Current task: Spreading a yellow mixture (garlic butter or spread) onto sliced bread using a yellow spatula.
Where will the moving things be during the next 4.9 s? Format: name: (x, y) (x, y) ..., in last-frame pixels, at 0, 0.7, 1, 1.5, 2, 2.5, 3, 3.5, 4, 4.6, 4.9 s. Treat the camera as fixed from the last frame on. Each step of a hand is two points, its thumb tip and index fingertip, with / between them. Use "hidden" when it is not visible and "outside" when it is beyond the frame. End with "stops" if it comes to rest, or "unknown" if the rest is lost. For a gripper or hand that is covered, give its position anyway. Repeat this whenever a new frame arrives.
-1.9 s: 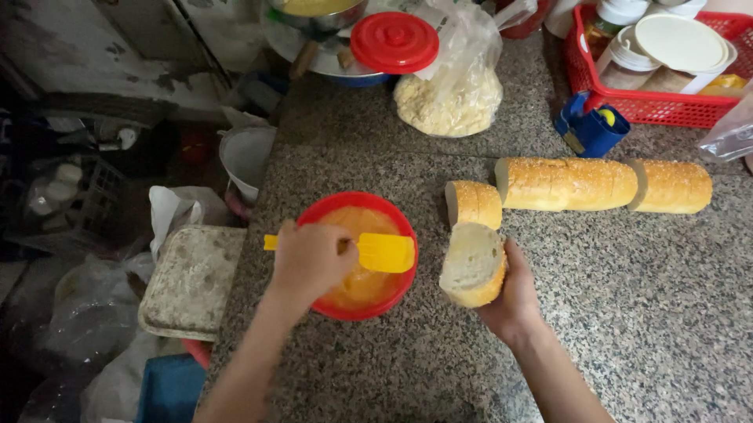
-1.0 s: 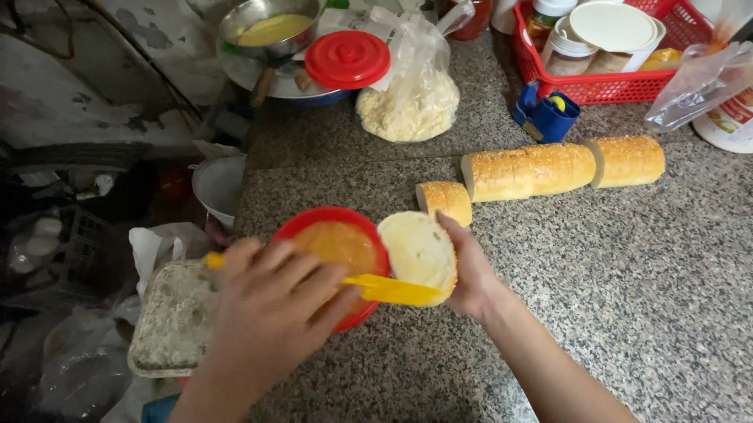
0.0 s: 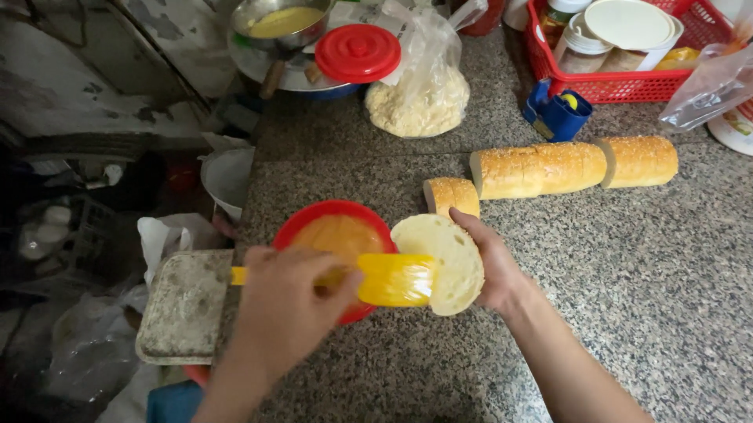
yellow spatula: (362, 280) (318, 262) (314, 272) (316, 267) (340, 255) (347, 251) (333, 250) (362, 239) (350, 262) (354, 252) (334, 245)
bread slice: (442, 262) (454, 260) (442, 274) (434, 284) (434, 266) (438, 264) (439, 260) (411, 265) (417, 285) (429, 296) (431, 287)
left hand: (356, 276)/(351, 278) (317, 258)/(298, 268) (309, 268)/(296, 275) (310, 261)/(297, 270) (324, 250)/(319, 257) (332, 246)/(327, 254) (321, 244)/(313, 248) (352, 253)/(347, 235) (339, 263)/(329, 253) (349, 245)/(348, 238) (335, 252)/(328, 252)
right hand: (460, 212)/(423, 234) (471, 220)/(445, 230) (431, 278)/(471, 243) (422, 312)/(436, 252) (446, 249)/(445, 228) (469, 223)/(436, 239) (468, 219)/(439, 231) (439, 222)/(400, 230) (429, 233)/(396, 246) (440, 244)/(414, 251) (440, 237)/(414, 247)

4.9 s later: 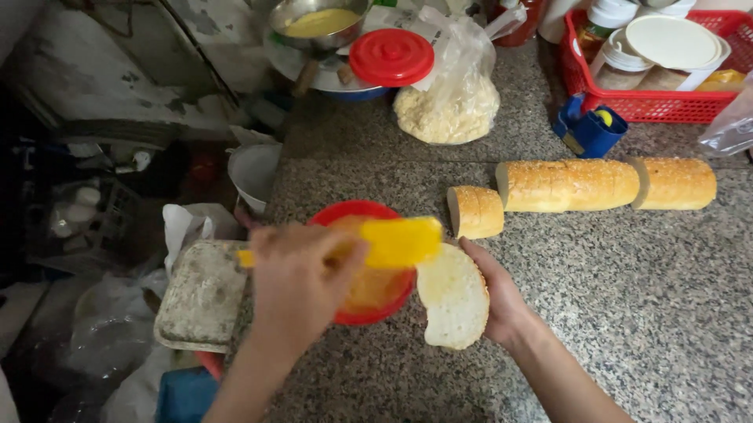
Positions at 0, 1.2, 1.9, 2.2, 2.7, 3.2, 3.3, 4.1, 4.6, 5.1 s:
yellow spatula: (365, 246) (334, 260) (374, 257) (358, 250) (400, 254) (401, 289) (411, 263) (430, 255) (445, 325) (389, 316)
bread slice: (454, 295) (473, 275) (464, 274) (461, 267) (452, 247) (429, 277) (434, 302) (460, 307) (581, 287) (553, 278)
left hand: (365, 253)/(358, 252) (322, 256)/(314, 266) (353, 250)/(351, 263) (346, 243)/(338, 247) (381, 264)/(385, 243) (397, 285)/(390, 270) (407, 252)/(389, 241) (428, 254)/(412, 249) (445, 327)/(420, 333) (391, 319)/(363, 324)
right hand: (468, 245)/(439, 253) (503, 236)/(468, 244) (498, 239)/(458, 250) (495, 239)/(461, 239) (490, 219)/(450, 221) (446, 228)/(411, 250) (435, 243)/(403, 260) (474, 264)/(442, 278) (602, 252)/(567, 261) (564, 249)/(559, 250)

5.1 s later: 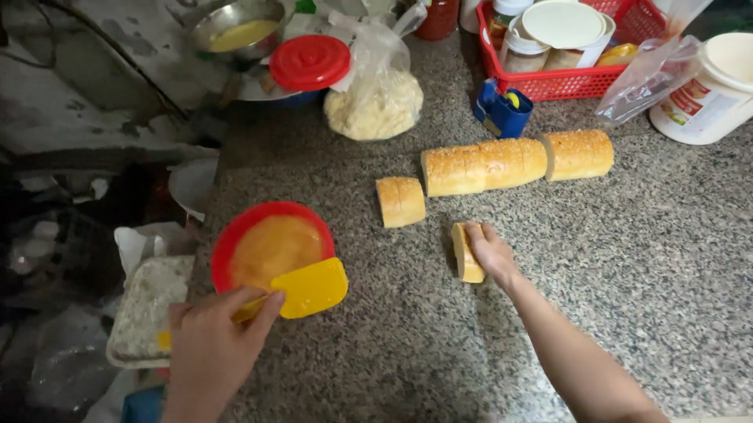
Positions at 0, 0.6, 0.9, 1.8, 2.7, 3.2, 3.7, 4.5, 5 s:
yellow spatula: (281, 297) (246, 259) (247, 244) (229, 240) (288, 241) (264, 220) (281, 254) (259, 216) (247, 221)
bread slice: (391, 202) (391, 202) (391, 202) (373, 194) (386, 242) (374, 247) (382, 244) (377, 263) (374, 260)
left hand: (279, 299)/(257, 307) (245, 262)/(229, 262) (247, 249)/(234, 250) (224, 241)/(216, 243) (269, 238)/(270, 250) (258, 224)/(252, 210) (258, 264)/(265, 243) (271, 214)/(259, 225) (245, 217)/(235, 226)
right hand: (472, 225)/(475, 226) (463, 209)/(470, 206) (390, 197)/(404, 199) (351, 200)/(383, 171) (401, 201)/(379, 213) (386, 203)/(375, 216) (396, 202)/(370, 210) (383, 210)/(367, 212) (378, 204)/(359, 204)

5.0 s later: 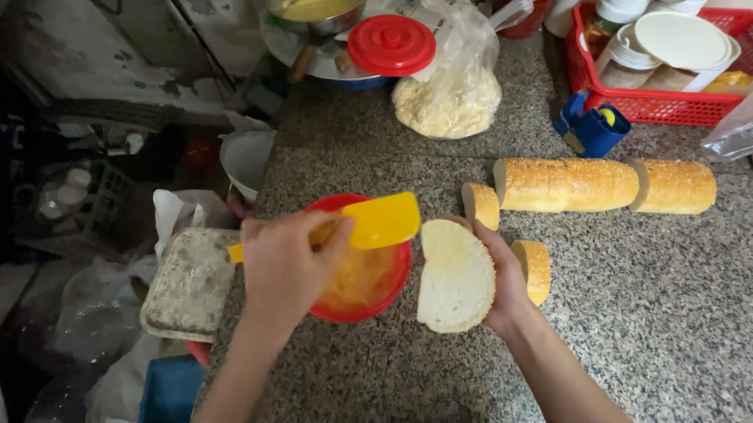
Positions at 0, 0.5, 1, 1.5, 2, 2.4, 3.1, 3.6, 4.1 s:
yellow spatula: (348, 227) (327, 242) (377, 252) (358, 251) (396, 250) (401, 274) (438, 273) (395, 259) (373, 230)
bread slice: (455, 276) (472, 268) (476, 269) (469, 260) (450, 242) (443, 255) (455, 290) (465, 282) (462, 279)
left hand: (350, 223)/(332, 230) (329, 236)/(311, 242) (353, 255)/(345, 260) (350, 244)/(343, 250) (383, 262)/(382, 239) (398, 270)/(377, 256) (446, 264)/(425, 250) (393, 255)/(385, 253) (370, 225)/(353, 222)
right hand: (481, 221)/(451, 215) (505, 222)/(474, 228) (504, 239)/(465, 238) (503, 232)/(467, 232) (488, 216)/(452, 214) (470, 210)/(431, 226) (445, 238)/(419, 264) (472, 226)/(438, 246) (476, 227)/(440, 244)

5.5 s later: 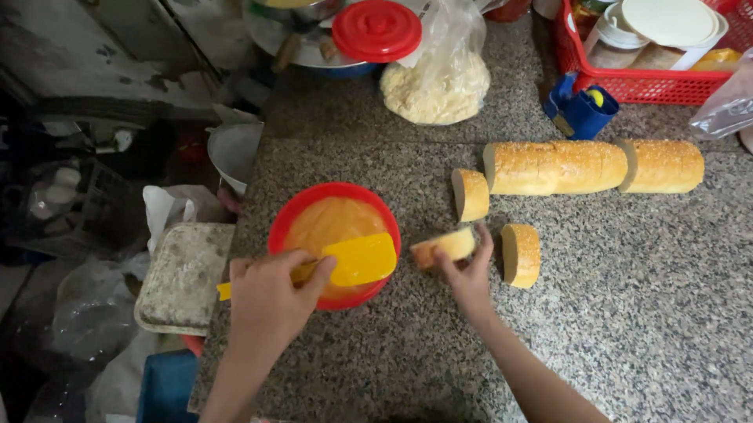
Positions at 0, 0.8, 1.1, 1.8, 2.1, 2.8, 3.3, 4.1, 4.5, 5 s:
yellow spatula: (328, 266) (332, 245) (361, 238) (342, 237) (363, 215) (366, 247) (358, 217) (361, 233) (366, 243) (348, 228)
bread slice: (444, 248) (440, 261) (441, 252) (445, 246) (433, 246) (430, 275) (438, 277) (452, 256) (454, 256) (445, 236)
left hand: (331, 263)/(308, 265) (317, 236)/(310, 244) (341, 238)/(332, 239) (332, 230)/(328, 235) (348, 215)/(345, 206) (360, 249)/(348, 239) (351, 211)/(344, 204) (343, 234)/(335, 241) (347, 243)/(343, 256) (353, 230)/(333, 230)
right hand: (434, 253)/(480, 221) (430, 263)/(458, 216) (475, 219)/(453, 219) (484, 210)/(452, 218) (469, 211)/(438, 211) (456, 225)/(418, 233) (462, 228)/(427, 232) (484, 221)/(455, 228) (487, 220)/(454, 226) (486, 208)/(451, 210)

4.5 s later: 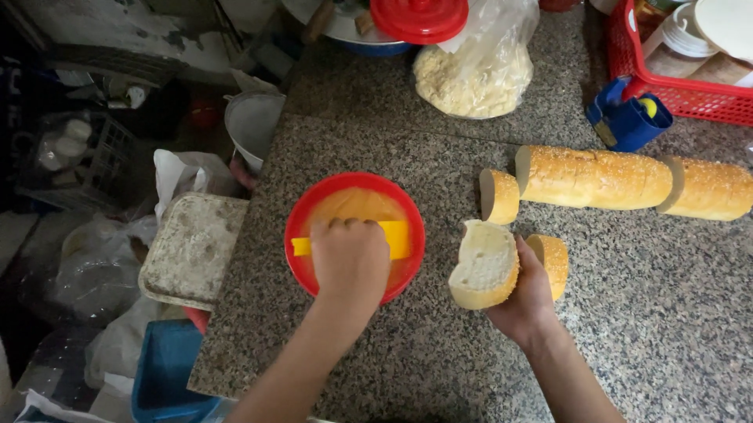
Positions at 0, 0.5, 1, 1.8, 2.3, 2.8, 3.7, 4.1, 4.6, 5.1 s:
yellow spatula: (387, 240) (375, 226) (377, 271) (442, 223) (431, 276) (408, 257) (389, 261) (379, 250) (350, 235) (345, 212)
bread slice: (485, 266) (480, 245) (493, 244) (469, 292) (496, 286) (533, 280) (565, 345) (562, 347) (562, 347) hidden
bread slice: (500, 196) (500, 196) (500, 196) (500, 196) (500, 196) (500, 196) (500, 196) (500, 196) (497, 185) (444, 161)
left hand: (367, 238)/(362, 250) (382, 230)/(358, 226) (351, 277)/(361, 254) (438, 218)/(423, 207) (430, 269)/(426, 269) (408, 256)/(400, 250) (394, 265)/(370, 254) (382, 252)/(356, 248) (352, 239)/(330, 238) (348, 214)/(331, 213)
right hand: (522, 230)/(483, 231) (524, 217)/(483, 214) (526, 211)/(481, 206) (478, 238)/(441, 250) (506, 221)/(467, 250) (553, 219)/(498, 231) (569, 306)/(570, 309) (597, 265)/(615, 263) (499, 191)/(529, 172) (435, 169)/(468, 139)

